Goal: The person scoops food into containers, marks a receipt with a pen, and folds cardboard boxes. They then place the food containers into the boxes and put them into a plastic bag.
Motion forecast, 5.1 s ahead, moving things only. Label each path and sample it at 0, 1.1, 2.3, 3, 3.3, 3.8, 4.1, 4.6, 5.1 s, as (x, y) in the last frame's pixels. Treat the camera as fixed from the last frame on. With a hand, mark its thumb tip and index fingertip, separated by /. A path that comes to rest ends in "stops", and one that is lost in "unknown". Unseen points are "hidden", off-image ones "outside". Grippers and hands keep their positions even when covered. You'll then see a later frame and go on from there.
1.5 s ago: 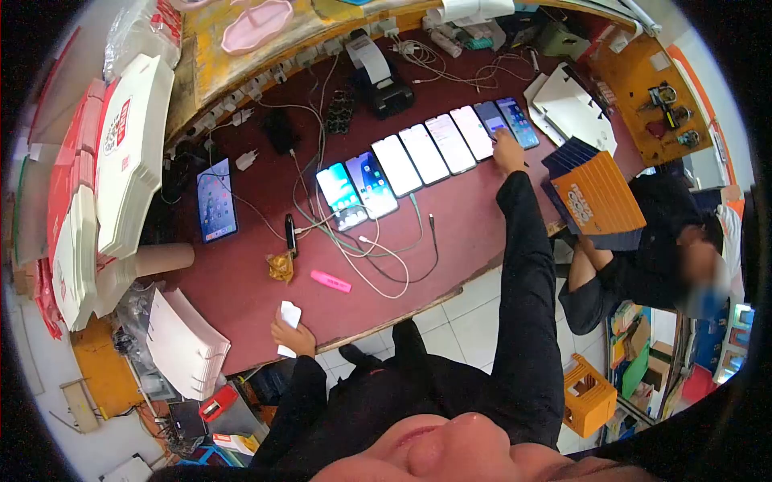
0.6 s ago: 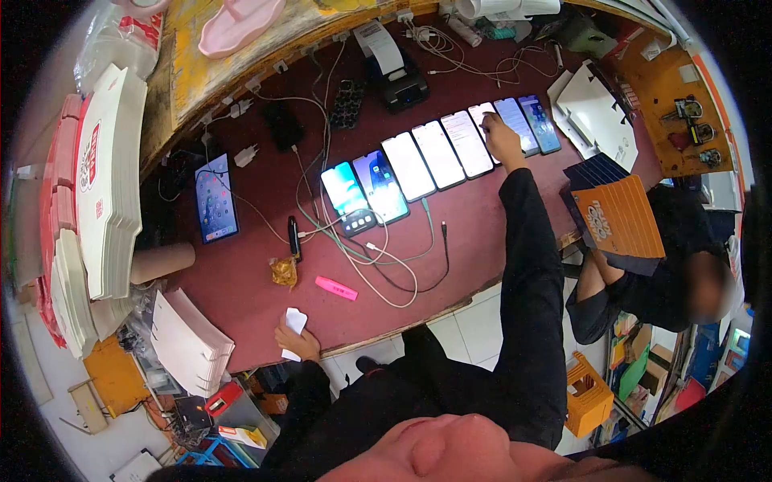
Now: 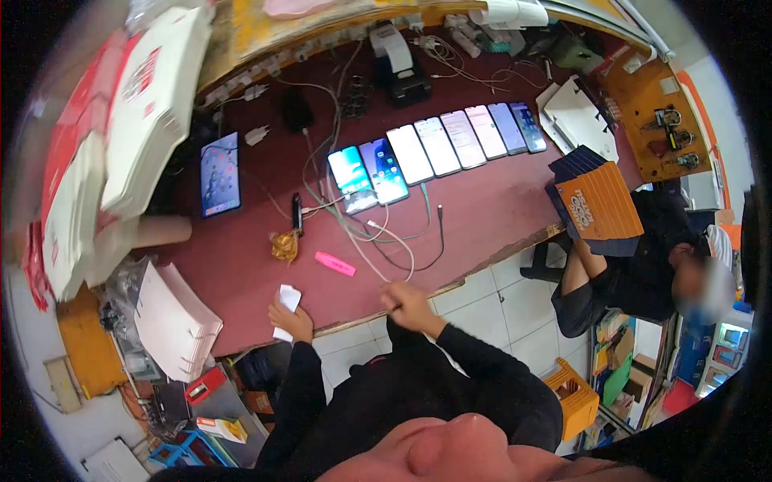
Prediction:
printed paper receipt: (287, 310) (249, 481) outside stops
black pen: (394, 307) (250, 480) outside outside outside outside outside outside outside
left hand: (293, 308)/(277, 294) outside outside stops
right hand: (386, 298)/(385, 293) outside/(252, 480) outside outside outside outside outside outside outside

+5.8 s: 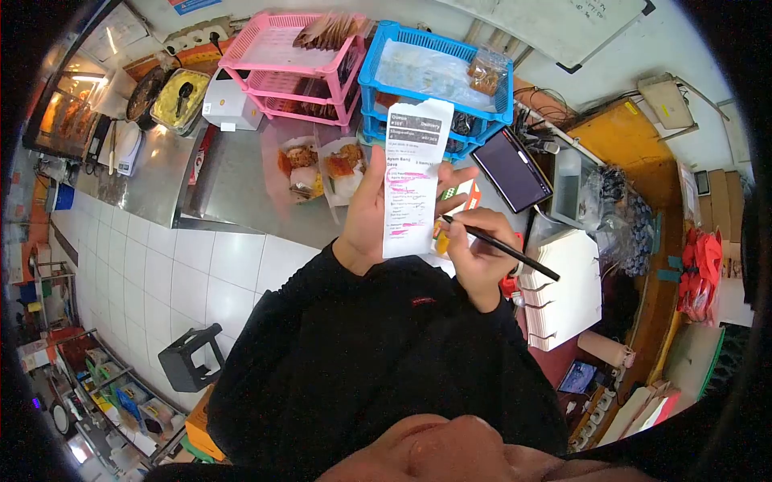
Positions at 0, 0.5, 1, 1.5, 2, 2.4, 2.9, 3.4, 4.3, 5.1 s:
printed paper receipt: (413, 178) (408, 177) (411, 180) (432, 178) (426, 182) (432, 192) stops
black pen: (502, 248) (479, 261) (472, 263) (542, 241) hidden hidden hidden hidden hidden hidden
small white, green and orange snack box: (456, 205) (456, 205) (456, 205) (456, 205) (456, 205) (458, 213) (459, 239) (434, 235) (479, 212) (476, 215)
red chicken and rice meal box: (344, 170) (344, 170) (344, 170) (344, 170) (344, 170) (344, 170) (344, 170) (344, 170) (343, 184) (401, 230)
left hand: (373, 144)/(445, 139) (368, 140)/(435, 133) (371, 144)/(437, 136) (398, 141)/(457, 140) (430, 158)/(431, 156) (450, 200)/(444, 181) (428, 235)/(430, 226) (424, 247)/(421, 240) (341, 214)/(339, 213) (374, 203)/(362, 185)
right hand: (446, 227)/(455, 216) (429, 241)/(433, 231) (413, 253)/(417, 242) (530, 232)/(528, 232) (511, 232)/(521, 229) (464, 204)/(476, 207) (478, 251)/(482, 245) (435, 261)/(444, 219) (430, 217)/(441, 186) (448, 223)/(469, 212)

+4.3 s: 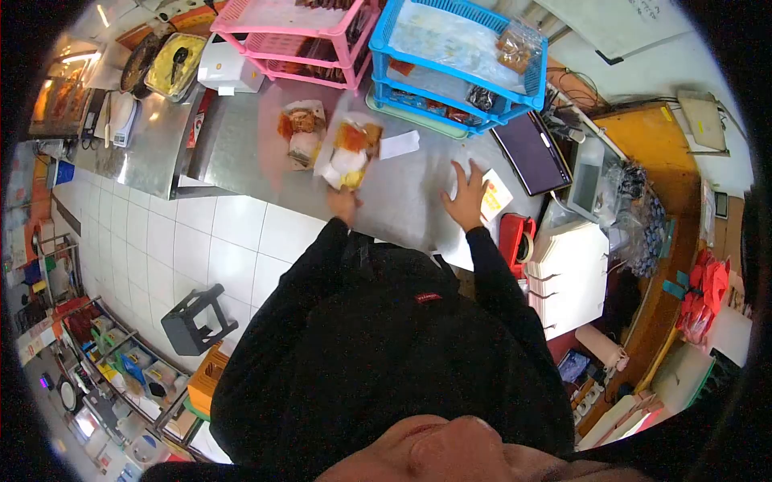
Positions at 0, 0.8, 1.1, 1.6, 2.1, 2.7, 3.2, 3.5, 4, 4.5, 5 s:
red chicken and rice meal box: (350, 153) (410, 207) (413, 213) (410, 213) (411, 213) (408, 212) (427, 215) (438, 220) (442, 224) (467, 193) (410, 204)
left hand: (346, 183)/(344, 181) (382, 176)/(370, 156) (389, 210)/(381, 190) (383, 188)/(382, 194) (400, 205)/(399, 174) (392, 237)/(415, 214) (403, 232)/(432, 191) (410, 238)/(437, 193) (414, 240)/(441, 195) (451, 217)/(453, 161) (395, 207)/(409, 206)
right hand: (441, 195)/(456, 163) (460, 204)/(483, 194) (431, 217)/(448, 205) (448, 215)/(443, 215) (435, 208)/(453, 199) (414, 239)/(420, 205) (521, 251)/(525, 256) (535, 264)/(538, 264) (517, 291)/(519, 295) (452, 216)/(458, 234) (429, 210)/(430, 219)

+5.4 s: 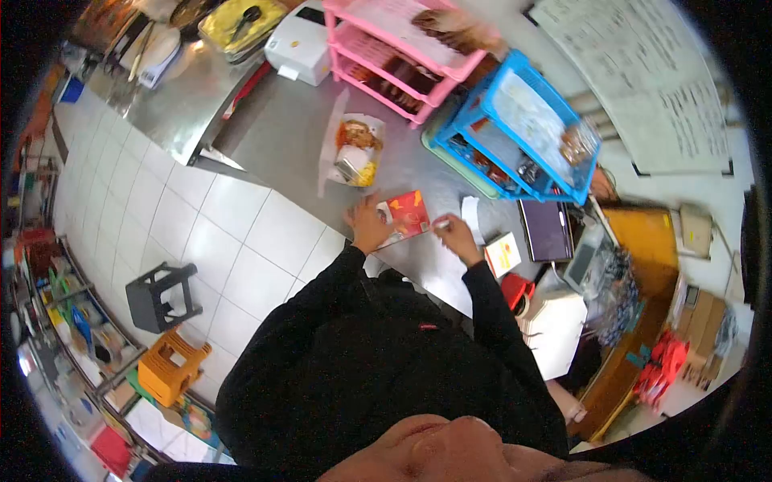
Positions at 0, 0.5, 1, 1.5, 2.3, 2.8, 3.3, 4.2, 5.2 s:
red chicken and rice meal box: (357, 149) (336, 165) (401, 225) (399, 229) (395, 227) (404, 238) (395, 237) (433, 239) (468, 254)
left hand: (400, 224)/(374, 185) (310, 184)/(303, 170) (370, 212)/(369, 217) (372, 230)/(360, 207) (371, 214)/(374, 216) (383, 239)/(399, 223) (394, 258)/(404, 223) (393, 246)/(416, 201) (438, 256)/(439, 207)
right hand: (431, 229)/(437, 225) (366, 143)/(360, 135) (437, 217)/(435, 213) (422, 234)/(434, 213) (423, 217)/(423, 219) (403, 250)/(403, 219) (403, 254)/(405, 224) (523, 315)/(528, 317) (474, 300)/(469, 303)

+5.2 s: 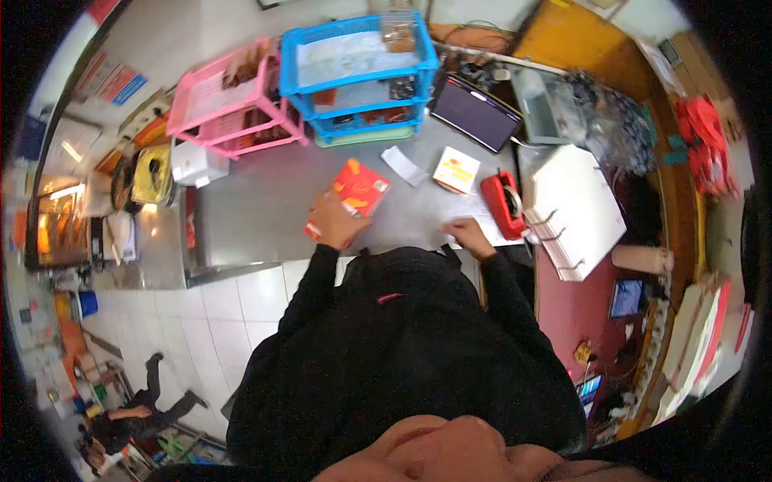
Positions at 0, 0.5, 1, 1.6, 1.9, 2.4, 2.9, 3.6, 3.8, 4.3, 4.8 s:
printed paper receipt: (404, 166) (404, 166) (404, 166) (327, 194) (271, 238) (338, 211) (340, 211) (334, 203) (339, 205) (326, 205) (325, 215)
small white, green and orange snack box: (456, 170) (456, 170) (456, 170) (459, 169) (407, 165) (350, 196) (351, 199) (344, 198) (342, 198) (333, 199) (330, 206)
red chicken and rice meal box: (349, 169) (349, 169) (349, 169) (349, 169) (349, 169) (349, 169) (349, 169) hidden hidden hidden (355, 189)
red chicken and rice meal box: (353, 196) (349, 212) (344, 207) (360, 198) (360, 198) (360, 198) (360, 198) (343, 200) (338, 202) (331, 204) (332, 192)
left hand: (368, 217)/(334, 182) (362, 213)/(334, 191) (359, 234)/(324, 194) (336, 189)/(326, 174) (263, 236)/(252, 227) (346, 221)/(331, 195) (343, 220)/(332, 195) (345, 227)/(328, 195) (343, 230)/(326, 196) (341, 231)/(315, 191) (321, 229)/(284, 222)
right hand: (442, 229)/(443, 234) (373, 205)/(398, 212) (419, 195)/(422, 187) (431, 190)/(437, 151) (402, 184)/(403, 144) (417, 196)/(415, 179) (525, 214)/(523, 215) (472, 249)/(479, 238) (358, 214)/(365, 209) (385, 195)/(404, 181) (343, 219)/(346, 196)

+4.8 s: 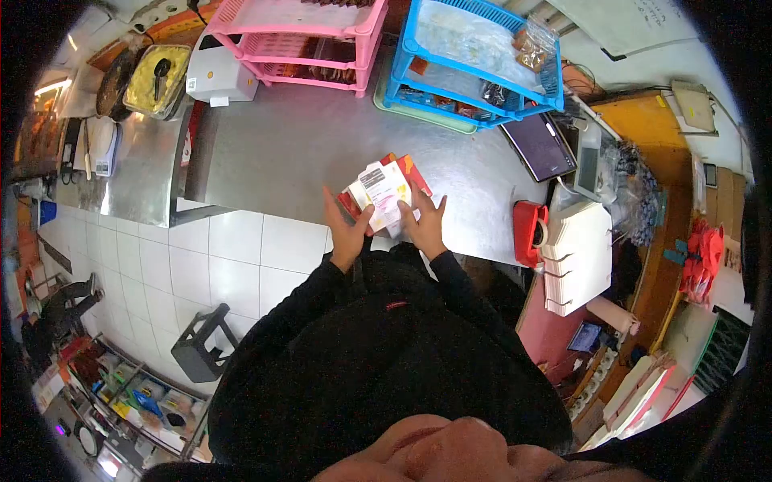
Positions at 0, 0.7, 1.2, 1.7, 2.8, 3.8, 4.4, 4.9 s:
printed paper receipt: (381, 196) (449, 196) (475, 198) stops
small white, green and orange snack box: (393, 190) (460, 201) (480, 207) stops
red chicken and rice meal box: (392, 163) (495, 236) hidden hidden hidden hidden hidden hidden
red chicken and rice meal box: (408, 181) (469, 201) (465, 196) stops
stack of flat white cardboard box blanks: (578, 257) (578, 257) (577, 257) (565, 245) (537, 329) stops
translucent white plastic bag: hidden hidden hidden hidden (595, 264) hidden (578, 248) (584, 253)
left hand: (374, 211)/(327, 188) (444, 188)/(445, 183) (571, 219)/(567, 205) (595, 209)/(583, 212) (578, 302)/(565, 302) (581, 348)/(583, 346) (573, 236)/(572, 234) (576, 247)/(575, 241)
right hand: (400, 208)/(409, 184) (480, 204)/(477, 193) (568, 321)/(564, 320) (598, 305)/(586, 295) (551, 374)/(540, 371) outside (460, 478)/(462, 475) (531, 439)/(529, 445)

